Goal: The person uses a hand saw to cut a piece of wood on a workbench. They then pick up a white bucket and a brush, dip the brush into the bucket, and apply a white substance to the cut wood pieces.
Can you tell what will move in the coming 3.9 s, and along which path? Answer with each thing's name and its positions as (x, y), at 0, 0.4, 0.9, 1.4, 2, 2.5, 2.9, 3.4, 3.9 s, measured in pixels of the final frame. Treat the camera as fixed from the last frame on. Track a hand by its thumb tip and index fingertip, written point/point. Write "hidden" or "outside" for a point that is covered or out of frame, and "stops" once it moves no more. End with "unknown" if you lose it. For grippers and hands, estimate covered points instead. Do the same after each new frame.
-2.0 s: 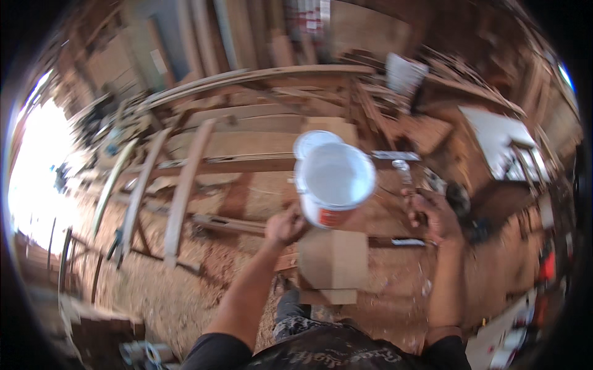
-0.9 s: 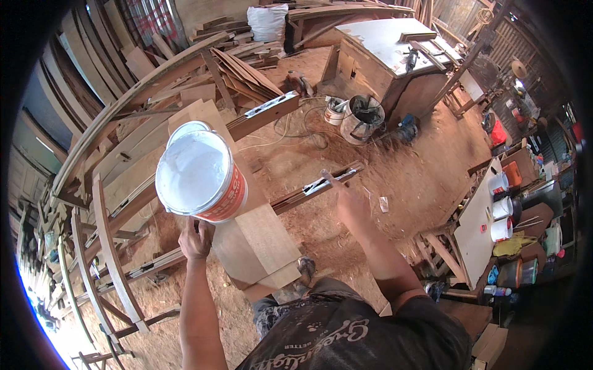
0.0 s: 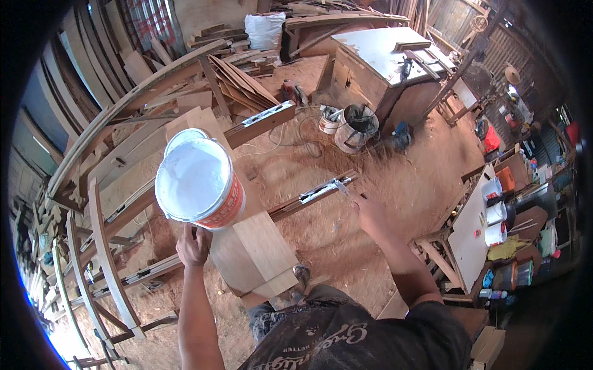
wooden glue applicator stick: (351, 196) (279, 157) (207, 178) (349, 184) (360, 193) (366, 182) (365, 190) (363, 191) (345, 199)
right hand: (357, 205)/(351, 194) (293, 159)/(287, 154) (210, 176)/(212, 170) (353, 187)/(353, 190) (363, 204)/(358, 187) (368, 194)/(362, 178) (367, 200)/(362, 185) (370, 201)/(365, 187) (348, 207)/(346, 193)

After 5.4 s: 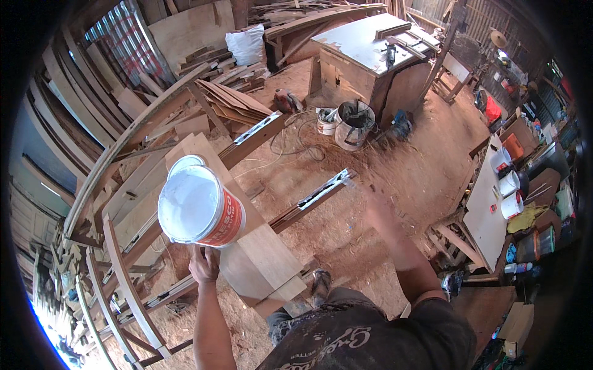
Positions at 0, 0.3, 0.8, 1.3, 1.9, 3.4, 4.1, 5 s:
wooden glue applicator stick: (363, 191) (365, 185) (311, 144) (282, 114) (264, 145) (250, 190) (165, 283) (150, 242)
left hand: (208, 245)/(203, 240) (207, 246)/(202, 242) (211, 246)/(205, 244) (220, 254)/(211, 246) (218, 247)/(208, 242) (145, 266)/(139, 258) (140, 299)/(139, 296) (139, 303)/(140, 302)
right hand: (370, 202)/(364, 184) (370, 195)/(363, 179) (322, 154)/(314, 139) (287, 120)/(281, 111) (266, 152)/(263, 141) (247, 192)/(251, 189) (160, 284)/(161, 272) (153, 248)/(149, 239)

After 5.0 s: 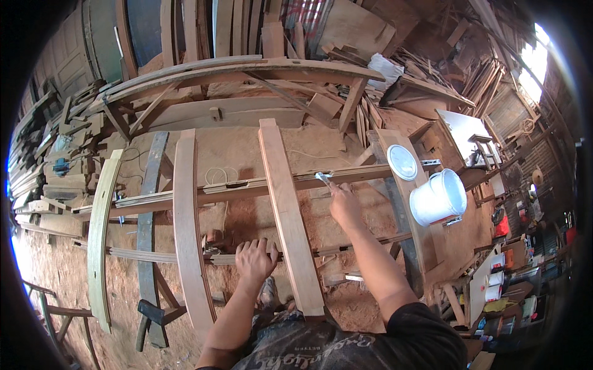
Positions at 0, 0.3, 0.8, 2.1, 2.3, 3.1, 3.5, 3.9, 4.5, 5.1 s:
wooden glue applicator stick: (332, 187) (329, 183) (330, 180) (336, 182) (326, 189) (460, 178) (465, 194) (455, 199) (459, 197) (368, 263)
left hand: (272, 245)/(264, 244) (272, 247)/(264, 247) (271, 248)/(263, 248) (267, 246)/(258, 248) (266, 245)/(256, 246) (261, 240)/(253, 240) (260, 240)/(252, 239) (254, 236)/(246, 238) (256, 239)/(249, 240) (259, 240)/(252, 240)
right hand: (334, 195)/(330, 183) (335, 192)/(330, 180) (338, 188)/(333, 176) (341, 192)/(341, 179) (330, 202)/(329, 188) (452, 188)/(452, 186) (464, 199)/(463, 195) (453, 199)/(454, 198) (460, 194)/(455, 194) (371, 264)/(364, 258)

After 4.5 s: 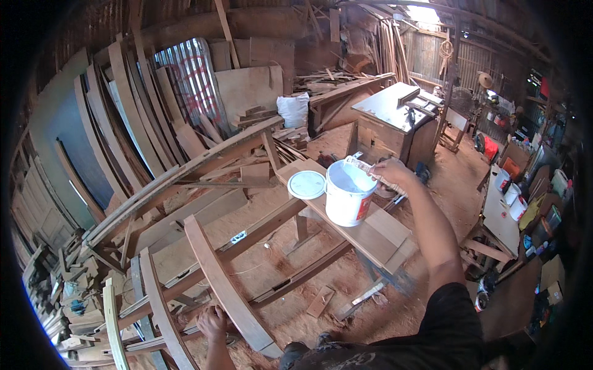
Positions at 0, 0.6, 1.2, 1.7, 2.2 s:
wooden glue applicator stick: (374, 174) (314, 288) (297, 292) (289, 288) (304, 285)
right hand: (372, 170)/(370, 174) (315, 288)/(310, 286) (305, 299)/(297, 290) (301, 292)/(286, 283) (312, 291)/(302, 284)

